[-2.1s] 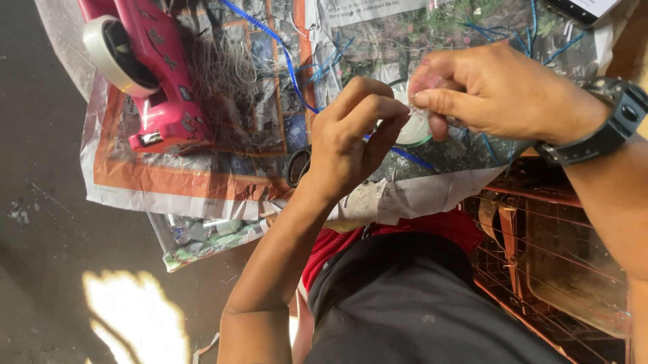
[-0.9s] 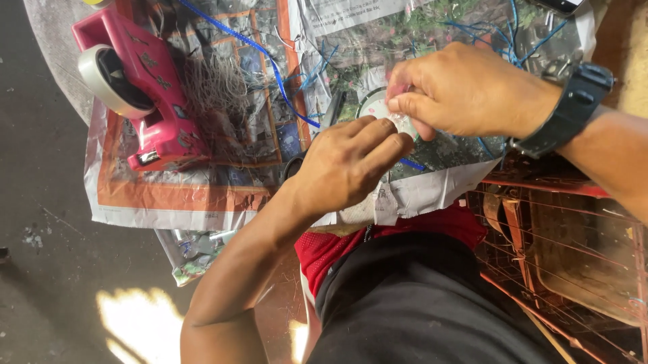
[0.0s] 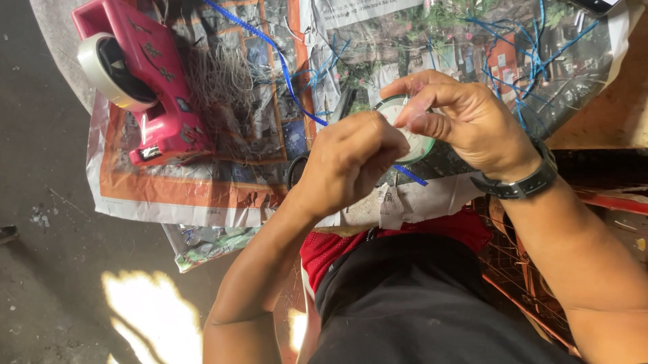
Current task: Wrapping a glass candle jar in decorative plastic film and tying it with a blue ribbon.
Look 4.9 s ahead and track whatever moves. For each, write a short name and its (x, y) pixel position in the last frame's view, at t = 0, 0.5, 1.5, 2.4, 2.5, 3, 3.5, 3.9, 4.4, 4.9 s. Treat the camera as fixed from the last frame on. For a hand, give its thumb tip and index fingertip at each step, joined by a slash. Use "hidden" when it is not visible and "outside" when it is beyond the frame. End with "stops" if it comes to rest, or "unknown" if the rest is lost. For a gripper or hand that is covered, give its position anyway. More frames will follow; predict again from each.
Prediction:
glass candle jar wrapped in clear patterned film: (409, 131) (393, 134) (370, 106) (419, 135) (405, 150) (399, 143) (398, 139) stops
left hand: (401, 145)/(397, 153) (371, 130)/(371, 141) (404, 137)/(401, 138) (401, 133)/(407, 130) (399, 121)/(401, 122) (391, 120)/(393, 117) (396, 127)/(385, 131) (399, 125)/(384, 129) (400, 121)/(386, 128) (398, 126)/(384, 125)
right hand: (410, 119)/(404, 126) (406, 120)/(401, 126) (393, 135)/(395, 117) (399, 122)/(400, 116) (396, 124)/(401, 117) (406, 118)/(409, 121) (395, 146)/(414, 123) (418, 137)/(427, 134) (392, 156)/(420, 119) (424, 143)/(434, 141)

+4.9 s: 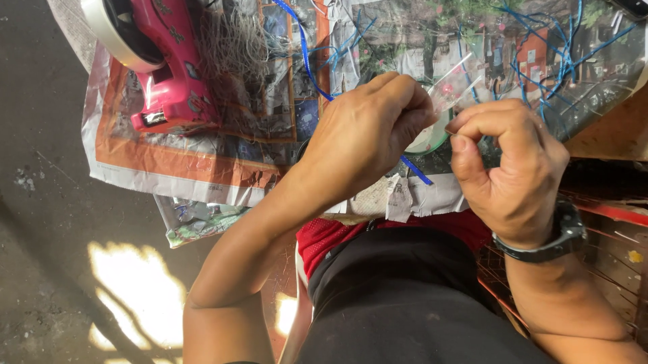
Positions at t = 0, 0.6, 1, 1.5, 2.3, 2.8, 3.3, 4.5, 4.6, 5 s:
glass candle jar wrapped in clear patterned film: (427, 127) (417, 114) (417, 114) (417, 114) (417, 114) (417, 114) (425, 99) (425, 119) (429, 120) (418, 112)
thin white string: (443, 121) (428, 114) (426, 117) (445, 132) (424, 107) (421, 104) hidden (437, 106) stops
left hand: (429, 115)/(413, 113) (408, 91)/(384, 96) (402, 83)/(379, 88) (412, 87)/(409, 72) (405, 83)/(401, 91) (406, 81)/(405, 88) (433, 122)/(432, 113) (429, 101)/(417, 107) (430, 100)/(420, 107) (413, 87)/(388, 91)
right hand: (458, 135)/(465, 135) (472, 127)/(469, 129) (458, 140)/(460, 146) (475, 150)/(473, 148) (457, 130)/(445, 122) (442, 134)/(434, 128) (430, 101)/(442, 111) (449, 112)/(455, 104) (430, 135)/(451, 109) (460, 126)/(460, 127)

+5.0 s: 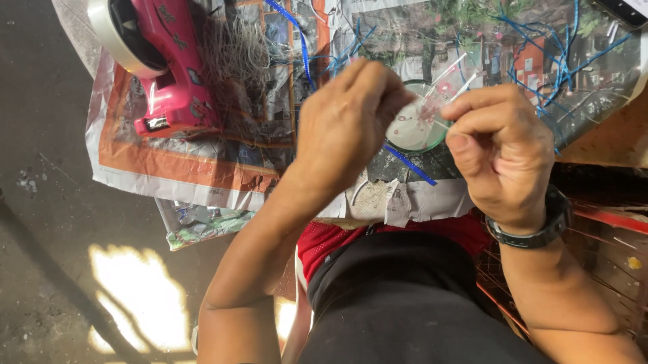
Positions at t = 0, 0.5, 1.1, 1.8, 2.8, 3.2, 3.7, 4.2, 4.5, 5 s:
glass candle jar wrapped in clear patterned film: (417, 119) (417, 119) (403, 118) (417, 116) stops
long blue ribbon: (306, 57) (306, 57) (306, 57) (306, 57) (306, 57) (316, 101) (311, 104) (301, 73) (298, 85) (299, 79)
black-handled scissors: hidden hidden (334, 160) (325, 150) (301, 165) (314, 171) (279, 177) stops
thin white string: (430, 113) (413, 112) (424, 114) (437, 116) hidden hidden hidden hidden hidden hidden
left hand: (411, 94)/(386, 97) (383, 99)/(356, 98) (322, 188)/(317, 154) (309, 169)/(310, 140) (274, 194)/(279, 154) (288, 186)/(292, 185) (428, 202)/(438, 163) (415, 63)/(395, 61) (407, 99)/(391, 96) (428, 142)/(421, 135)
right hand: (457, 132)/(457, 133) (456, 129)/(465, 123) (411, 110)/(405, 76) (458, 102)/(466, 102) (608, 84)/(590, 83) (422, 172)/(436, 164) (439, 186)/(446, 179) (455, 68)/(464, 66) (459, 122)/(469, 125) (454, 124)/(451, 83)

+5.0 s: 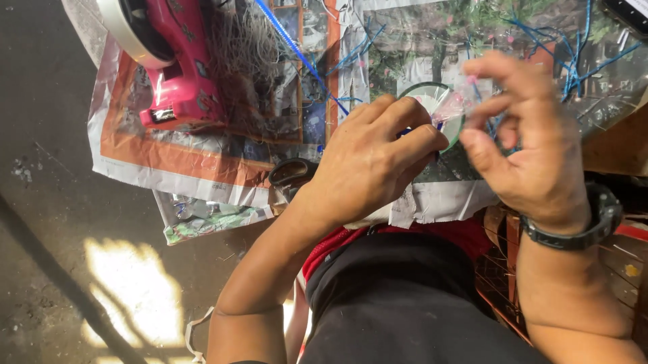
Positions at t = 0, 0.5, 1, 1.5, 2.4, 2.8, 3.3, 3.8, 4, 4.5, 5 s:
glass candle jar wrapped in clear patterned film: (432, 113) (425, 125) (435, 125) (436, 119) (429, 123) (421, 126) (417, 123) (417, 128) (421, 123) (437, 111) (446, 105)
long blue ribbon: (319, 79) (312, 71) (314, 75) (331, 73) (304, 119) (309, 121) (336, 123) (303, 110) (334, 134) (341, 132) (341, 132)
black-handled scissors: (294, 177) (294, 177) (294, 177) (294, 177) (294, 177) (294, 177) (294, 177) (294, 177) (294, 177) (326, 168) (383, 202)
left hand: (441, 146)/(434, 139) (429, 121)/(430, 118) (434, 103)/(424, 105) (428, 111)/(427, 119) (400, 160)/(387, 159) (412, 169)/(397, 173) (446, 196)/(427, 196) (364, 152)/(350, 171) (330, 134)/(318, 119) (301, 200)/(315, 168) (351, 238)/(371, 213)
right hand: (468, 129)/(467, 88) (435, 116)/(434, 110) (449, 106)/(449, 105) (457, 126)/(459, 111) (493, 131)/(492, 67) (443, 116)/(425, 97) (438, 100)/(419, 101) (434, 103)/(416, 107) (445, 102)/(430, 75) (454, 151)/(474, 76) (463, 199)/(457, 153)

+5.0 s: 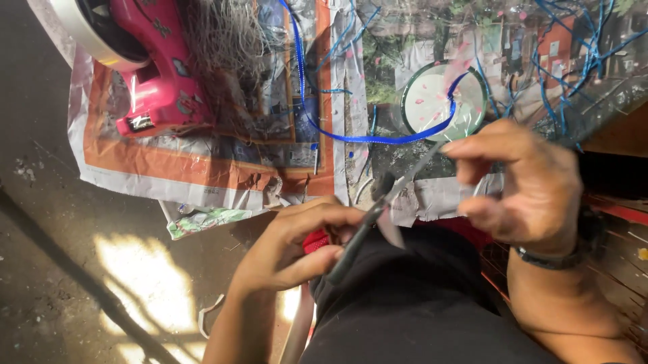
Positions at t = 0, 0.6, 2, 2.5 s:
long blue ribbon: (329, 134) (329, 134) (376, 104) (383, 108)
black-handled scissors: (375, 214) (437, 199) (438, 181) (447, 173)
left hand: (343, 250)/(364, 220) (393, 191)/(403, 156) (430, 245)/(434, 210) (447, 230)/(437, 167)
right hand: (463, 206)/(457, 153) (429, 215)/(424, 176) (488, 176)/(494, 158) (485, 171)/(491, 158)

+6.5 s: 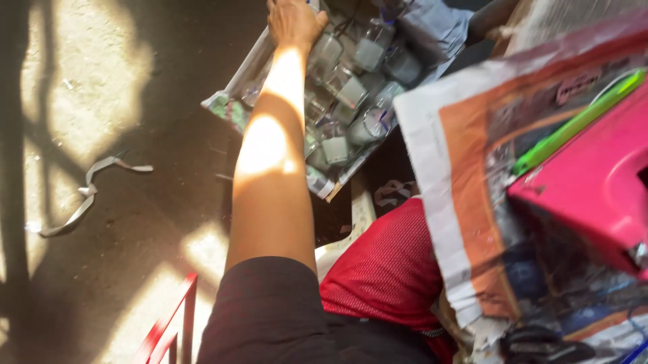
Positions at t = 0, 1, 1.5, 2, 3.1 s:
left hand: (323, 13)/(299, 2) (381, 190)/(385, 172) (350, 321)/(349, 316) (374, 314)/(372, 308) (625, 333)/(629, 334)

